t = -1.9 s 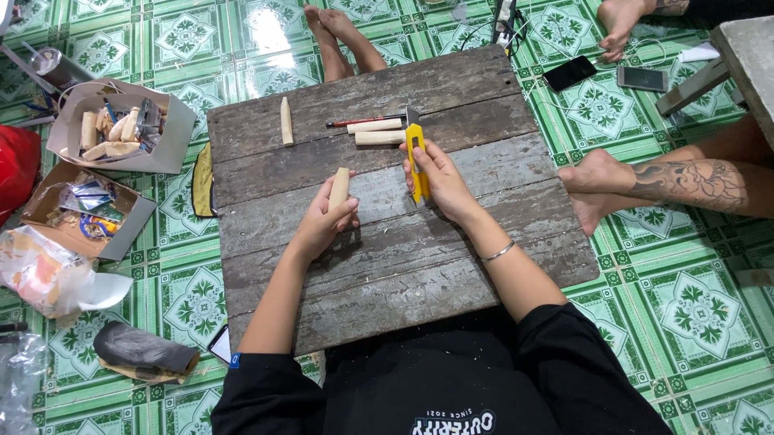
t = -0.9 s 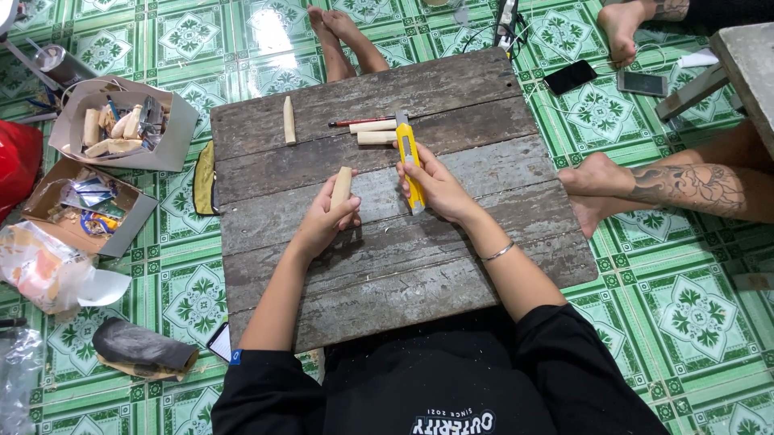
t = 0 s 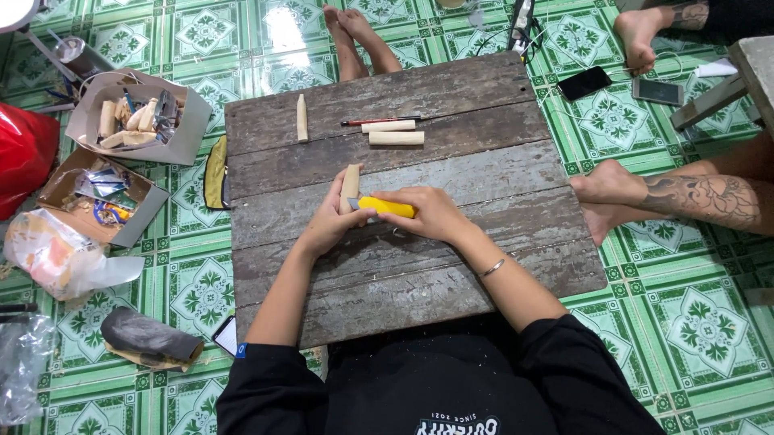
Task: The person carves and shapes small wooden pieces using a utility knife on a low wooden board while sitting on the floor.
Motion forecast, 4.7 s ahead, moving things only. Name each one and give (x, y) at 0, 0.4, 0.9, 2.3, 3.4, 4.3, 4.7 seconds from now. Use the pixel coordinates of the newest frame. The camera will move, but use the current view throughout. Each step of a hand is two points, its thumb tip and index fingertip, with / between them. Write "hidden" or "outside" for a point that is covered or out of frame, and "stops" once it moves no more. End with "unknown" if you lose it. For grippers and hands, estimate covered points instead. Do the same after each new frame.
left hand: (377, 214)/(360, 159) (373, 205)/(362, 166) (381, 211)/(365, 157) (373, 196)/(360, 164) (370, 221)/(367, 179) stops

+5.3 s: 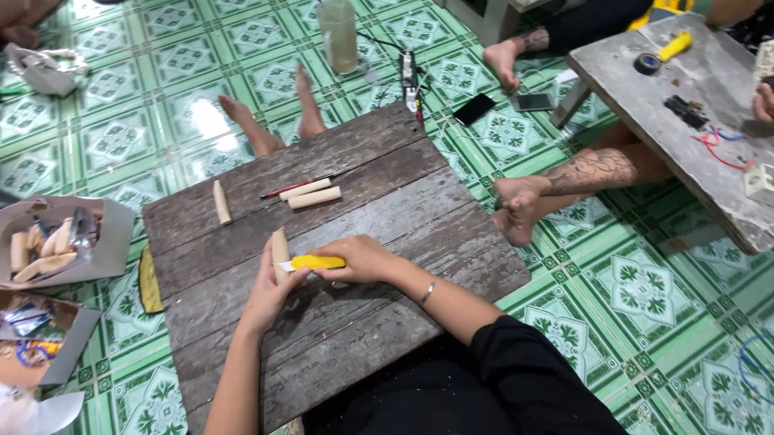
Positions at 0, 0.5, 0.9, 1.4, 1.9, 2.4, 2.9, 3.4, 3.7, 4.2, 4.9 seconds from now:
yellow utility knife: (317, 262) (317, 261) (318, 260) (323, 262) (319, 265) (319, 269) (319, 262) (318, 260) (318, 258) (317, 256) (304, 248)
left hand: (307, 269)/(278, 227) (308, 269)/(282, 228) (311, 269)/(289, 227) (312, 268)/(284, 224) (306, 274)/(286, 235) (306, 275)/(289, 232) (309, 268)/(283, 224) (310, 270)/(287, 225) (310, 269)/(288, 224) (311, 269)/(290, 226) (293, 255)/(270, 223)
right hand: (320, 273)/(312, 255) (320, 270)/(312, 254) (319, 269)/(312, 254) (324, 272)/(317, 255) (324, 273)/(317, 257) (323, 275)/(317, 258) (317, 274)/(314, 256) (319, 273)/(313, 255) (319, 271)/(313, 253) (318, 270)/(313, 253) (303, 261)/(298, 241)

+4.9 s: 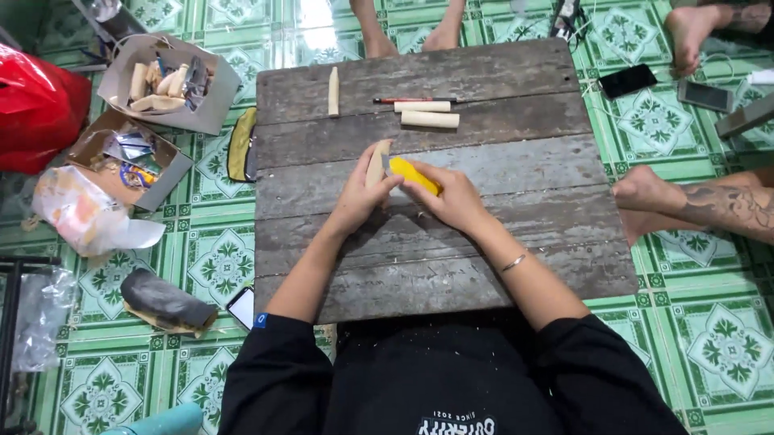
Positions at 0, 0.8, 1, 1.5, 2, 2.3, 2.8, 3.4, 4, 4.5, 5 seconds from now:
yellow utility knife: (414, 176) (415, 184) (412, 176) (419, 176) (438, 163) (417, 173) (413, 188) (416, 190) (418, 190) (418, 188) (417, 183)
left hand: (402, 179)/(387, 139) (404, 190)/(392, 141) (400, 180)/(392, 144) (403, 181)/(396, 144) (381, 168)/(381, 141) (383, 179)/(384, 145) (405, 195)/(389, 140) (407, 193)/(386, 137) (408, 194)/(389, 138) (409, 195)/(391, 141) (404, 185)/(389, 149)
right hand: (408, 189)/(409, 167) (410, 195)/(408, 175) (408, 191)/(408, 169) (416, 189)/(411, 170) (436, 179)/(441, 151) (422, 184)/(416, 157) (416, 196)/(410, 177) stops

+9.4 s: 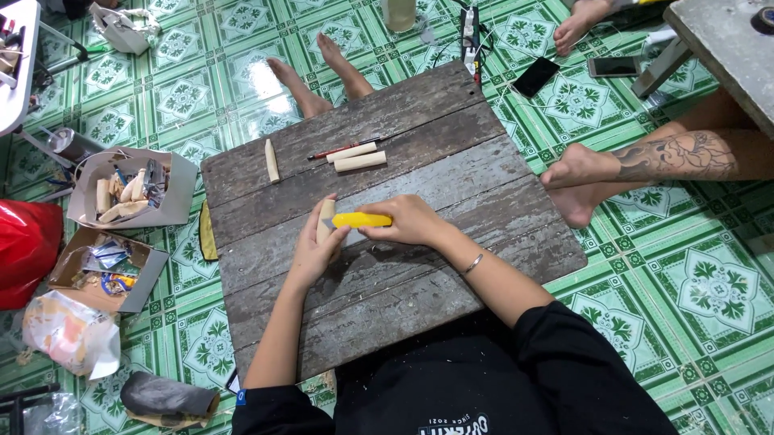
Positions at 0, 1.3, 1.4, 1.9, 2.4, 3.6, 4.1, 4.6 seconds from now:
left hand: (347, 225)/(332, 190) (345, 229)/(318, 183) (341, 226)/(323, 188) (342, 226)/(323, 187) (342, 231)/(317, 183) stops

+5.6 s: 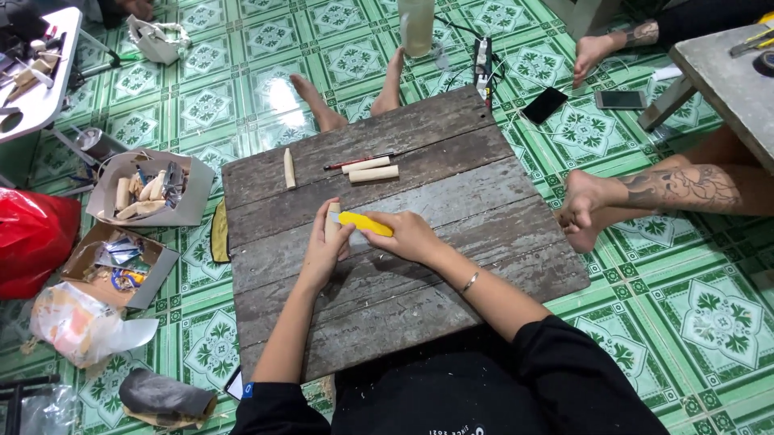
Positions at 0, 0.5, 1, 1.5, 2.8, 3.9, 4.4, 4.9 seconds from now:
yellow utility knife: (364, 225) (367, 238) (371, 232) (366, 232) (371, 232) (401, 180) (382, 234) (375, 229)
left hand: (353, 226)/(336, 197) (363, 236)/(340, 192) (363, 244)/(339, 191) (359, 236)/(334, 187) (365, 241)/(339, 188) stops
right hand: (368, 236)/(366, 217) (370, 246)/(367, 226) (372, 240)/(371, 222) (369, 240)/(365, 220) (372, 240)/(371, 223) (402, 190)/(397, 172) (390, 235)/(384, 239) (386, 233)/(376, 236)

